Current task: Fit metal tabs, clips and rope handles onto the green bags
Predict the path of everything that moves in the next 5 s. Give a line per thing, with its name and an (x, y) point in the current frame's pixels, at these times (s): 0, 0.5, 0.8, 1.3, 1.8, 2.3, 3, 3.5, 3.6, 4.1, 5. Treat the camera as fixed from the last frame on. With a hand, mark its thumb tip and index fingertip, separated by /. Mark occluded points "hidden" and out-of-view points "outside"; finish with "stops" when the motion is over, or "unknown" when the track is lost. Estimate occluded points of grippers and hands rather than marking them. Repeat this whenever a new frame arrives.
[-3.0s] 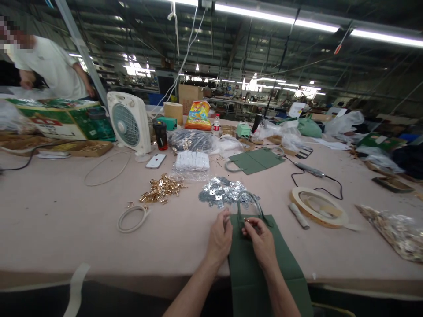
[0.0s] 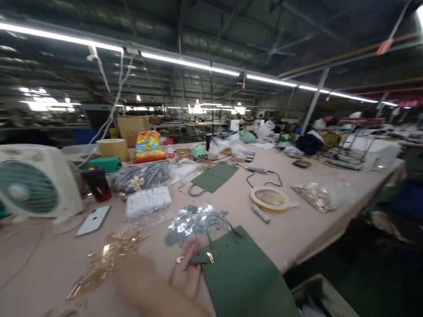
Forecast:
green bag panel with handle and straps: (243, 277) (249, 282) (243, 282) (247, 289) (246, 288) (246, 288) (246, 286) (248, 287) (247, 288) (245, 283) (248, 289)
small gold strap clip: hidden hidden (211, 237) (236, 251) (234, 250) (234, 250) (237, 246) (256, 234) (256, 232) (252, 233) (244, 233)
left hand: (194, 248)/(193, 240) (195, 249)/(194, 239) (192, 247)/(193, 240) (232, 254)/(229, 237) (233, 253)/(233, 244) (232, 254)/(231, 244) (230, 251)/(227, 241) (234, 236)/(238, 226) (238, 236)/(241, 233) (252, 228)/(252, 220) (248, 248)/(230, 233)
right hand: (115, 282)/(117, 269) (126, 265)/(120, 270) (212, 237)/(209, 236) (237, 242)/(234, 241) (236, 243)/(232, 242) (235, 245)/(232, 246) (240, 241)/(236, 240) (257, 235)/(255, 231) (256, 235)/(255, 232) (247, 241)/(244, 242) (247, 235)/(245, 233)

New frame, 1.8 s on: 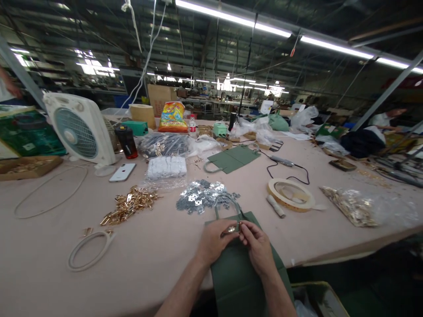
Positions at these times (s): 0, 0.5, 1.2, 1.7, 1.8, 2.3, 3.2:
small gold strap clip: (239, 231) (239, 231) (243, 228) (266, 223) (267, 222) (261, 220) (253, 218)
left hand: (237, 234)/(239, 225) (236, 234)/(238, 225) (234, 230)/(234, 221) (242, 218)/(248, 211) (245, 219)/(249, 217) (263, 216)/(264, 209) (254, 233)/(238, 214)
right hand: (242, 225)/(239, 223) (242, 227)/(237, 226) (248, 225)/(243, 222) (267, 224)/(265, 220) (267, 224)/(265, 220) (254, 227)/(251, 226) (255, 221)/(253, 219)

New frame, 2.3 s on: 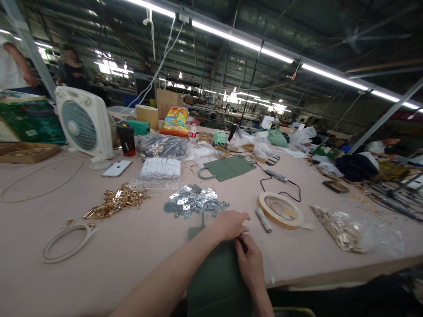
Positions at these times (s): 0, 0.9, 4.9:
green bag panel with handle and straps: (221, 275) (222, 281) (217, 285)
thin white tape roll: (67, 243) (67, 243) (66, 255)
small gold strap clip: (246, 232) (238, 229) hidden
left hand: (248, 228)/(250, 220) (237, 245)/(224, 223) (79, 264)/(89, 245)

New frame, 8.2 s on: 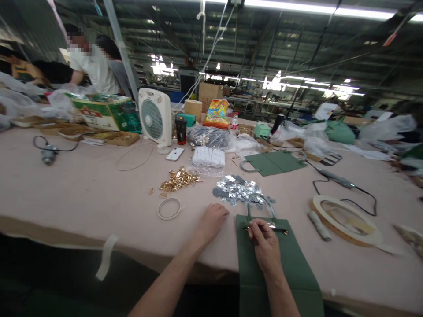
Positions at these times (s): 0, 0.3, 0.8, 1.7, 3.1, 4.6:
gold turn-lock clasp: (242, 220) (256, 224) (257, 221) (256, 220) (260, 224) (265, 231)
left hand: (227, 215)/(232, 216) (252, 218)/(255, 215) (255, 219)/(255, 216) (254, 219)/(254, 216) (259, 224)/(261, 216) (267, 233)/(268, 229)
right hand: (253, 224)/(251, 224) (264, 223)/(262, 220) (263, 223)/(261, 220) (259, 223)/(257, 221) (265, 223)/(260, 220) (267, 234)/(268, 230)

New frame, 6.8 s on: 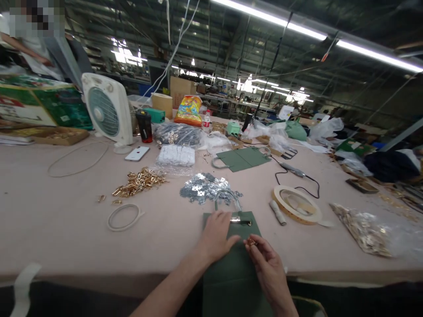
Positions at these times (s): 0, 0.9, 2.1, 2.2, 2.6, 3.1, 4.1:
small gold strap clip: hidden (212, 226) (216, 221) stops
gold turn-lock clasp: (251, 243) (235, 220) (232, 220) stops
left hand: (239, 237)/(236, 216) (246, 257)/(246, 242) (220, 224)/(217, 217) (221, 224)/(217, 218) (224, 223)/(223, 219) stops
right hand: (253, 247)/(251, 237) (235, 222)/(234, 217) (236, 224)/(230, 218) (236, 224)/(230, 217) (238, 223)/(231, 216) (237, 223)/(230, 217) (235, 223)/(228, 218)

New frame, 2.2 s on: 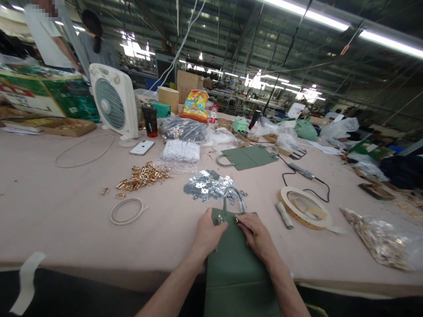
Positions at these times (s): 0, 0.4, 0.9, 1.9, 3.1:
right hand: (241, 225)/(235, 217) (243, 224)/(236, 216) (242, 224)/(235, 218) (239, 224)/(233, 218) (244, 237)/(232, 221)

